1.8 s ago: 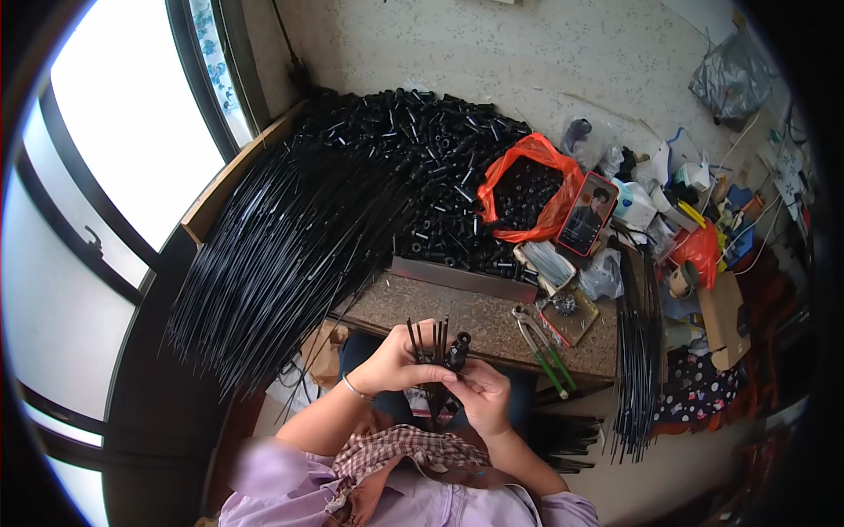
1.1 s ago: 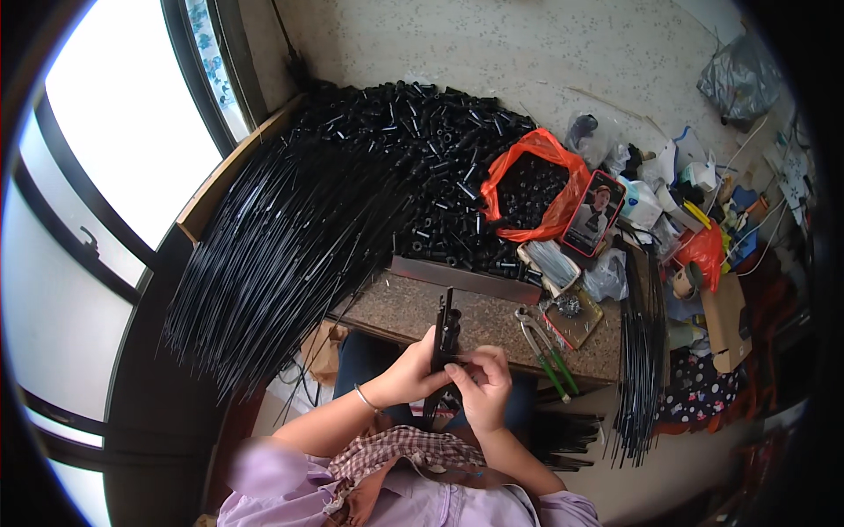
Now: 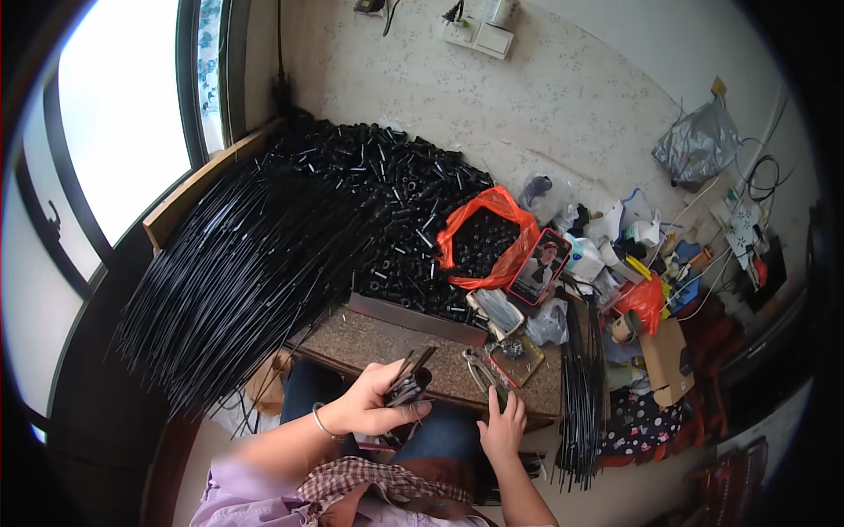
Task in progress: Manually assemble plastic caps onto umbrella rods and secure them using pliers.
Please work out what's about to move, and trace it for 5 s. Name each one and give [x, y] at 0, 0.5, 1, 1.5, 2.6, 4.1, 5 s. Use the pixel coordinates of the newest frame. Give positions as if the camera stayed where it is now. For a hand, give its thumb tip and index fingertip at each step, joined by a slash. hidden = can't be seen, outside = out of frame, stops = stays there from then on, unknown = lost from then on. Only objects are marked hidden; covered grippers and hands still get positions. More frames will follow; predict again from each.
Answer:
black umbrella rib assembly with runner: [406, 389] [387, 336] [395, 354] [378, 353] [401, 348] [379, 340] [396, 333]
green-handled pliers: [491, 382] [467, 409] [440, 442] [428, 438] [430, 428] [461, 397] [446, 424]
left hand: [429, 410]/[426, 390] [424, 401]/[407, 291] [422, 432]/[422, 323] [407, 430]/[415, 359] [434, 408]/[417, 359] [405, 373]/[394, 338] [400, 353]/[407, 339]
right hand: [487, 415]/[496, 392] [477, 442]/[488, 434] [475, 459]/[445, 467] [433, 464]/[423, 456] [436, 456]/[415, 434] [484, 431]/[488, 425] [487, 437]/[466, 457]

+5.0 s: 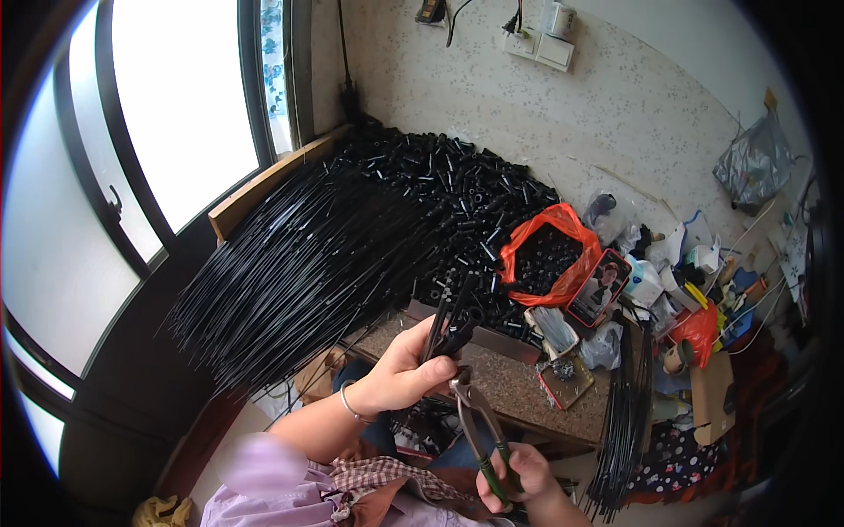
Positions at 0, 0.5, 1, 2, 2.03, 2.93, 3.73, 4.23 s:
black umbrella rib assembly with runner: [446, 340] [436, 347] [461, 350] [480, 359] [483, 359] [460, 362] [497, 401] [489, 406]
green-handled pliers: [483, 435] [473, 443] [486, 445] [477, 439] [475, 437] [546, 347] [581, 386] [579, 375]
left hand: [447, 359]/[457, 347] [462, 376]/[459, 364] [474, 424]/[484, 365] [516, 397]/[492, 375] [512, 396]/[492, 373] [490, 393]/[480, 364] [526, 437]/[522, 375] [510, 440]/[523, 386]
right hand: [521, 453]/[497, 471] [488, 470]/[464, 479] [488, 465]/[466, 468] [459, 470]/[451, 462] [456, 467]/[449, 463] [560, 376]/[566, 364] [514, 412]/[532, 400] [504, 411]/[522, 398]

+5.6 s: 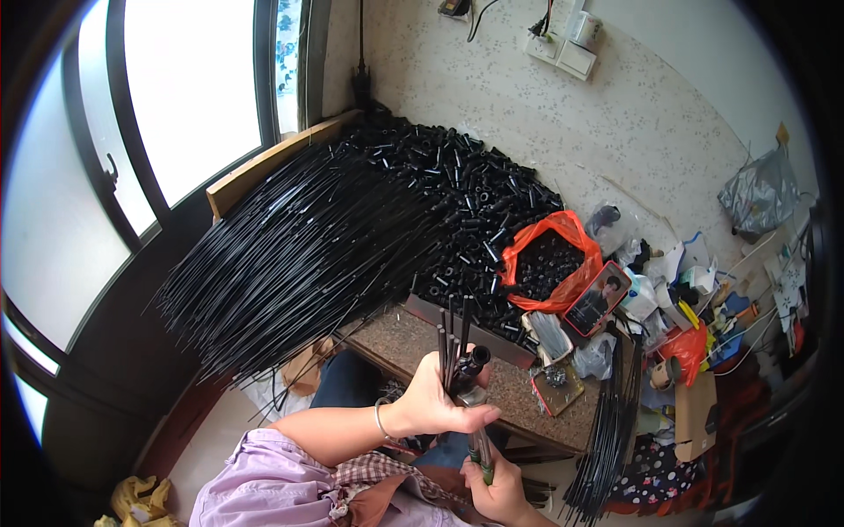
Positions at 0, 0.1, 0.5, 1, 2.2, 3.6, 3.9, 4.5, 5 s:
black umbrella rib assembly with runner: [459, 370] [459, 379] [448, 380] [402, 366] [480, 425] [509, 410] [495, 407] [455, 437] [466, 440]
green-handled pliers: [481, 441] [479, 447] [469, 448] [518, 401] [539, 381] stops
black plastic cap: hidden hidden hidden hidden hidden hidden [541, 359] [492, 406] [497, 416]
left hand: [498, 419]/[481, 385] [498, 426]/[477, 393] [491, 415]/[469, 391] [442, 391]/[420, 379] [489, 412]/[492, 400] [529, 260]/[533, 250] [530, 354]/[544, 345] [478, 401]/[491, 395] [481, 427]/[490, 424]
right hand: [465, 467]/[471, 441] [459, 472]/[462, 448] [455, 464]/[459, 459] [512, 419]/[531, 417] [540, 411]/[530, 403] [551, 395]/[548, 382] [531, 402]/[531, 392] [493, 425]/[494, 411] [498, 430]/[495, 406]

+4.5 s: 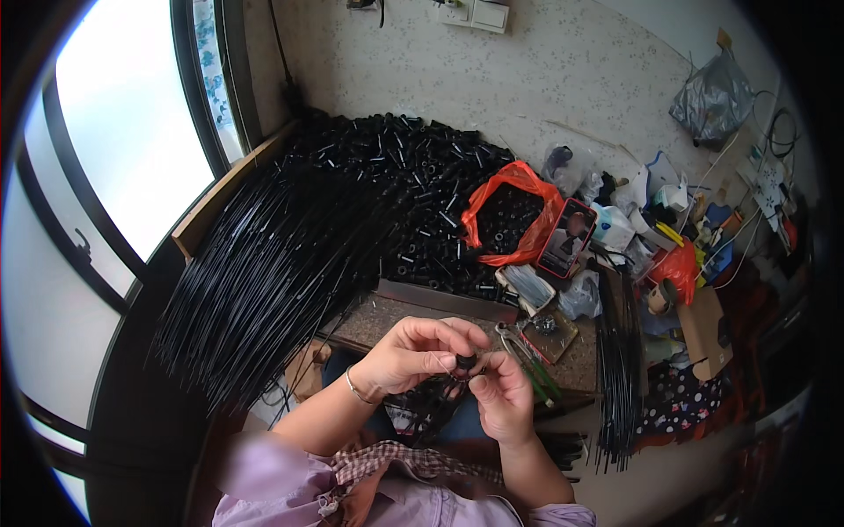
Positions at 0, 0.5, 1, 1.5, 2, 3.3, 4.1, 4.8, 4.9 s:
black umbrella rib assembly with runner: [438, 399] [449, 400] [467, 365] [462, 370] [467, 399] [441, 356] [423, 348] [420, 334] [428, 340]
green-handled pliers: [527, 361] [527, 361] [527, 361] [527, 361] [527, 361] [497, 367] [462, 407] [493, 365] [483, 400]
black plastic cap: [466, 361] [474, 370] [502, 346] [487, 357] [470, 383] [443, 339] [423, 337] [421, 319] [431, 327]
left hand: [450, 359]/[461, 350] [458, 384]/[466, 379] [475, 354]/[478, 343] [488, 384]/[475, 351] [466, 399]/[486, 379] [440, 325]/[476, 334] [448, 337]/[467, 326] [472, 364]/[458, 315] [473, 371]/[464, 320]
right hand: [474, 380]/[473, 366] [480, 384]/[471, 361] [502, 358]/[500, 339] [491, 369]/[494, 350] [471, 395]/[479, 351] [497, 410]/[501, 391] [463, 451]/[457, 421] [501, 403]/[509, 371] [498, 427]/[490, 418]

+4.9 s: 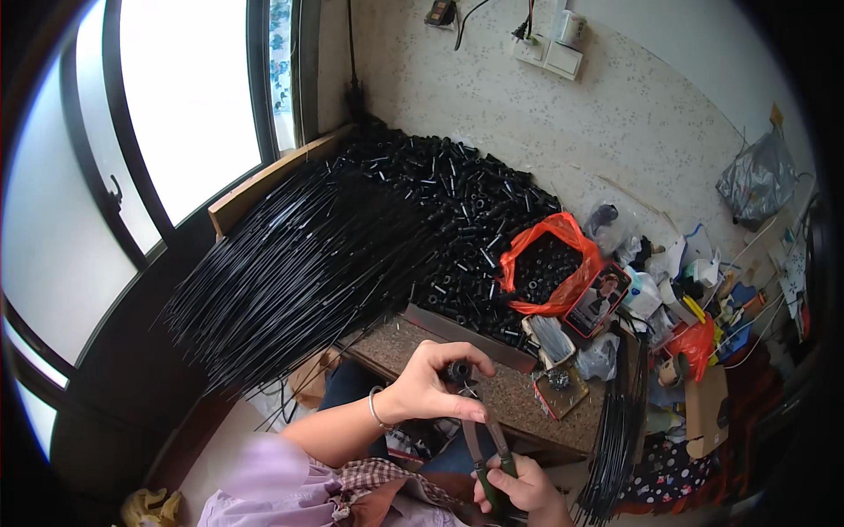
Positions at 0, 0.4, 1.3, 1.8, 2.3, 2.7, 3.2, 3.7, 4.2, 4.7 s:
black umbrella rib assembly with runner: [452, 382] [449, 379] [458, 387] [456, 381] [458, 382] [468, 404] [488, 426] [486, 426] [456, 394] [466, 391]
green-handled pliers: [485, 444] [507, 417] [484, 447] [525, 399] [537, 364] [606, 369] [578, 398] [586, 413] [483, 448] [501, 441]
black plastic cap: [459, 370] [454, 367] [463, 377] [457, 371] [460, 373] [471, 393] [493, 417] [492, 417] [460, 383] [470, 382]
left hand: [491, 421]/[491, 369] [484, 422]/[483, 368] [499, 412]/[489, 383] [495, 394]/[491, 364] [498, 396]/[494, 366] [502, 418]/[505, 389] [527, 449]/[530, 383] [518, 447]/[526, 381] [495, 423]/[498, 377] [501, 403]/[491, 382]
right hand: [495, 474]/[489, 463] [506, 444]/[523, 417] [483, 470]/[470, 437] [504, 419]/[507, 419] [545, 386]/[554, 375] [568, 378]/[579, 377] [514, 424]/[532, 408] [508, 421]/[537, 409] [481, 476]/[471, 444] [500, 462]/[508, 433]

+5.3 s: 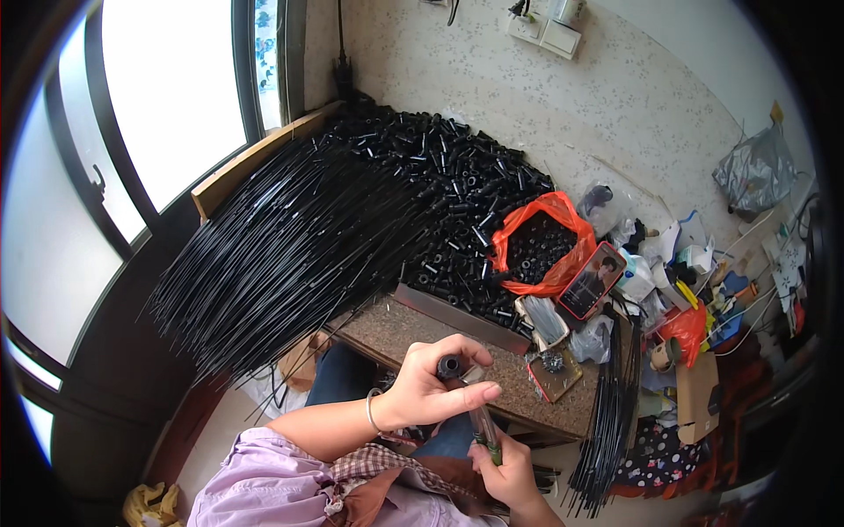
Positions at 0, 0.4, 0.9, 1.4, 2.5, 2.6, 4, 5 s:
black umbrella rib assembly with runner: [447, 377] [431, 385] [438, 407] [621, 401] hidden hidden hidden hidden
green-handled pliers: [484, 426] [505, 384] [513, 380] stops
black plastic cap: [450, 366] [433, 375] [359, 293] hidden hidden hidden hidden hidden
bunch of loose black umbrella ribs: hidden hidden hidden hidden hidden hidden [395, 122] [516, 300]
left hand: [490, 382]/[487, 358] [464, 378]/[477, 366] [365, 308]/[445, 278] [416, 370]/[410, 366] [295, 277]/[293, 277] [294, 275]/[292, 276] [399, 156]/[392, 137] [523, 301]/[524, 308]
right hand: [475, 441]/[477, 427] [500, 403]/[521, 399] [443, 450]/[465, 407] [634, 421]/[650, 414] [497, 399]/[505, 380] [499, 400]/[507, 381] [505, 396]/[512, 379] [500, 373]/[488, 366]

